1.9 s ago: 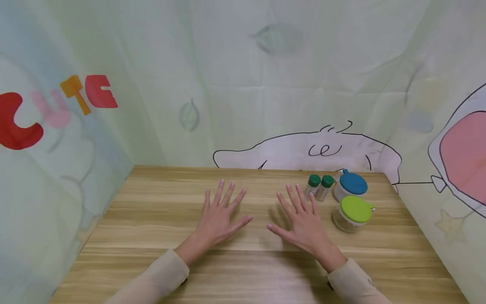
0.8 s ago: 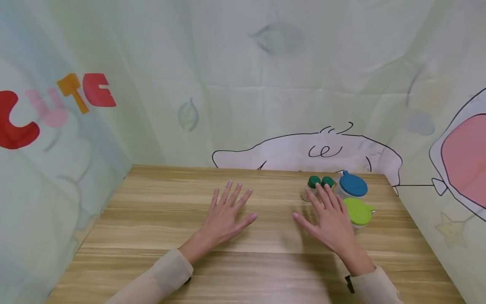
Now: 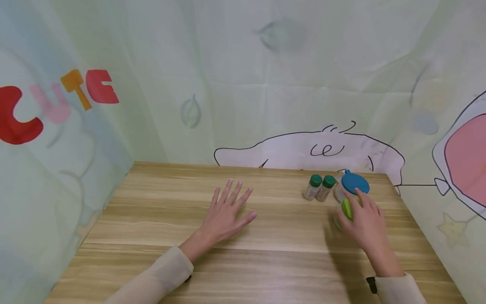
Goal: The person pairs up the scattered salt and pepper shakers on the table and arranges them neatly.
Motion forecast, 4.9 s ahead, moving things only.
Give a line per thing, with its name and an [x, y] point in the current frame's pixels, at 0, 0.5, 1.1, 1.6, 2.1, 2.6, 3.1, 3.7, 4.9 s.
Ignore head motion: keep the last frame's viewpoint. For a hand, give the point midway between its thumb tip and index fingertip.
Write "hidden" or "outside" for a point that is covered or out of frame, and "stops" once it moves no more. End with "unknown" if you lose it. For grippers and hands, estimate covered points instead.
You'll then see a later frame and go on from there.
right hand: [330, 201] [339, 208] stops

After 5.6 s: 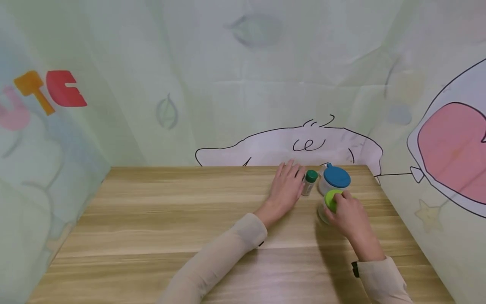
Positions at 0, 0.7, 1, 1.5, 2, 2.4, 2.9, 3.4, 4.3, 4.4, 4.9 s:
small shaker with dark green cap: hidden hidden hidden [295, 177] [298, 180] [298, 180] [294, 180] [283, 180] [257, 182] [254, 181] [235, 185]
left hand: [294, 175] [292, 177] [293, 176] [293, 175] [292, 176] [294, 176] [288, 176] [277, 175] [253, 175] [251, 174] [232, 177]

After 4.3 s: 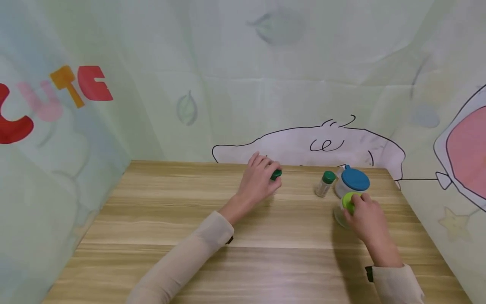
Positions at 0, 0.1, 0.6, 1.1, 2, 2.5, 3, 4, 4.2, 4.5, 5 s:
small shaker with dark green cap: [275, 180] [271, 180] [252, 182] [230, 184] [211, 183] [215, 182] stops
left hand: [269, 173] [267, 172] [248, 174] [225, 176] [205, 173] [209, 176] [210, 176] [204, 179] stops

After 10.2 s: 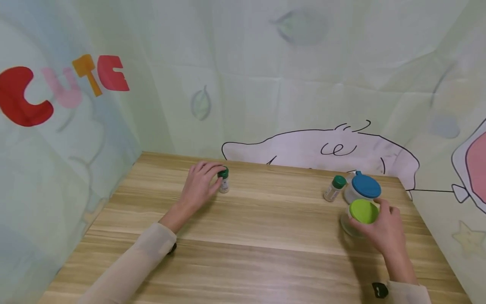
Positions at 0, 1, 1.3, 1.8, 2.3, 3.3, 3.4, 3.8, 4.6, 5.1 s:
seasoning jar with lime green lid: [361, 218] [345, 216] [336, 215] [325, 211] [308, 205] [272, 196] [270, 195] [260, 190] [250, 184] [246, 182]
right hand: [352, 209] [335, 206] [326, 205] [315, 201] [299, 196] [262, 188] [259, 187] [249, 181] [239, 176] [235, 174]

